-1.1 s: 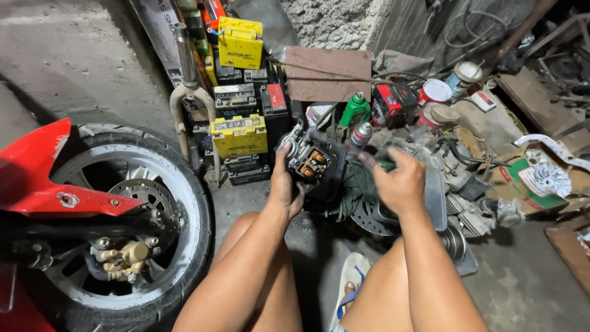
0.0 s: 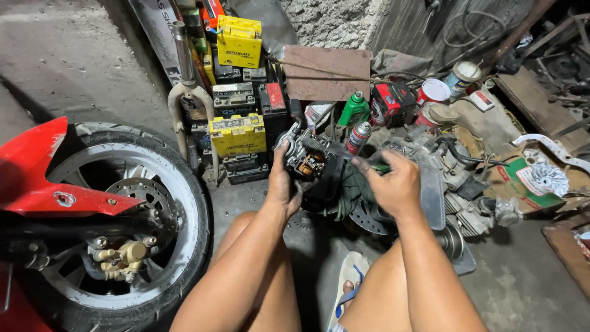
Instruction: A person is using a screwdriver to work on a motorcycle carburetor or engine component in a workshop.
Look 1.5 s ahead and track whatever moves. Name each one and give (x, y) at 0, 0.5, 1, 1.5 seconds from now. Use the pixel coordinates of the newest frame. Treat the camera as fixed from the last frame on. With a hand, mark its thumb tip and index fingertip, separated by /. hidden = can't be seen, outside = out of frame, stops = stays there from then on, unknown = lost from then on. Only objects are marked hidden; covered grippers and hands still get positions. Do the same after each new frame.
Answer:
green-handled brush tool: (348, 157) (359, 152) (352, 157) (360, 151)
right hand: (356, 164)/(371, 168) (368, 159)/(380, 166) (357, 163)/(373, 168) (368, 158)/(383, 166)

